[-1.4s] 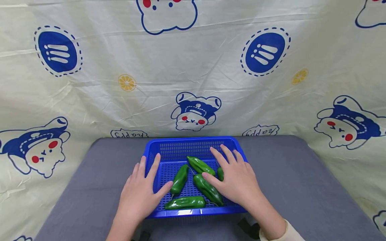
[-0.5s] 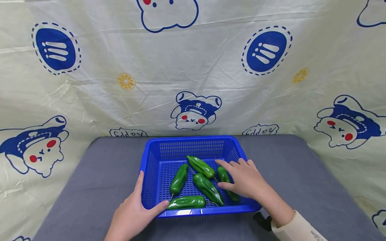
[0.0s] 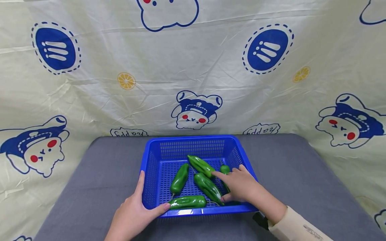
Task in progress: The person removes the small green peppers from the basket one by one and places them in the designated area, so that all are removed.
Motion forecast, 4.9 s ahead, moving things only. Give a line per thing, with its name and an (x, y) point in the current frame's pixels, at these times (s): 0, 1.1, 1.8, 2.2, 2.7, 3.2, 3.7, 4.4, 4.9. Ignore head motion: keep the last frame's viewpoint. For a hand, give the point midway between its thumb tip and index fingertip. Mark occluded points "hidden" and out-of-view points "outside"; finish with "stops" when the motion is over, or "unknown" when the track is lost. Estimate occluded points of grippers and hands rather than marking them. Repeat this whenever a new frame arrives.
small green pepper: (208, 188) (206, 187) (206, 186) (208, 181) (219, 171) (244, 166) (272, 167) (275, 182) (277, 181)
right hand: (221, 186) (208, 183) (206, 186) (206, 180) (215, 170) (240, 160) (269, 158) (272, 173) (276, 173)

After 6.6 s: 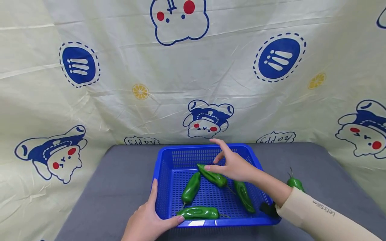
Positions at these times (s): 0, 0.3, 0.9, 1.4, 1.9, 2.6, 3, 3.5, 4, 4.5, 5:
small green pepper: (191, 188) (191, 188) (191, 190) (188, 189) (190, 189) (193, 173) (200, 165) (224, 160) (258, 163) (286, 168) (282, 182)
right hand: (214, 152) (204, 162) (195, 173) (192, 178) (191, 182) (193, 166) (198, 159) (220, 152) (255, 152) (282, 157) (276, 172)

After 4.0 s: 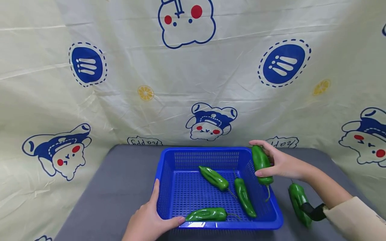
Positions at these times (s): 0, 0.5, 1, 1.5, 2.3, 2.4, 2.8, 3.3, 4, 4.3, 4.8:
small green pepper: (262, 165) (289, 171) (285, 185) (283, 192) (286, 199) stops
right hand: (257, 156) (285, 162) (279, 176) (275, 185) (278, 176) (277, 171) (266, 153) (236, 148) (216, 152) (213, 159) (213, 174)

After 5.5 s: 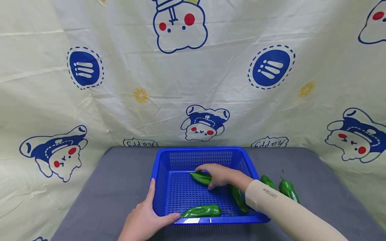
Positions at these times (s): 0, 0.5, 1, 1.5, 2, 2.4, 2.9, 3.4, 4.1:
small green pepper: (204, 179) (206, 174) (216, 168) (233, 165) (261, 165) (292, 177) (312, 195) (313, 203) (307, 200)
right hand: (208, 178) (210, 174) (217, 169) (234, 165) (261, 165) (288, 175) (309, 190) (312, 198) (301, 177)

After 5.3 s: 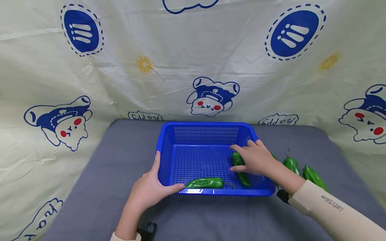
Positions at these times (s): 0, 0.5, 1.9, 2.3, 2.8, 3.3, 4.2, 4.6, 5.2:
small green pepper: (240, 169) (240, 172) (238, 174) (236, 170) (245, 159) (276, 158) (291, 171) (286, 170) (286, 169)
right hand: (236, 158) (235, 164) (232, 171) (228, 166) (235, 153) (265, 147) (281, 160) (279, 162) (279, 155)

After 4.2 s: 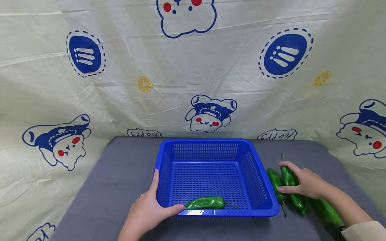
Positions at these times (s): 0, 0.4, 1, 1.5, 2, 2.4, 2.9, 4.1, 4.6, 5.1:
small green pepper: (206, 203) (206, 203) (206, 203) (206, 203) (206, 203) (206, 203) (206, 203) (210, 195) (218, 175) (244, 166)
right hand: (283, 175) (281, 176) (280, 169) (254, 159) (229, 172) (221, 188) (216, 195) (217, 191) (228, 172) (252, 164)

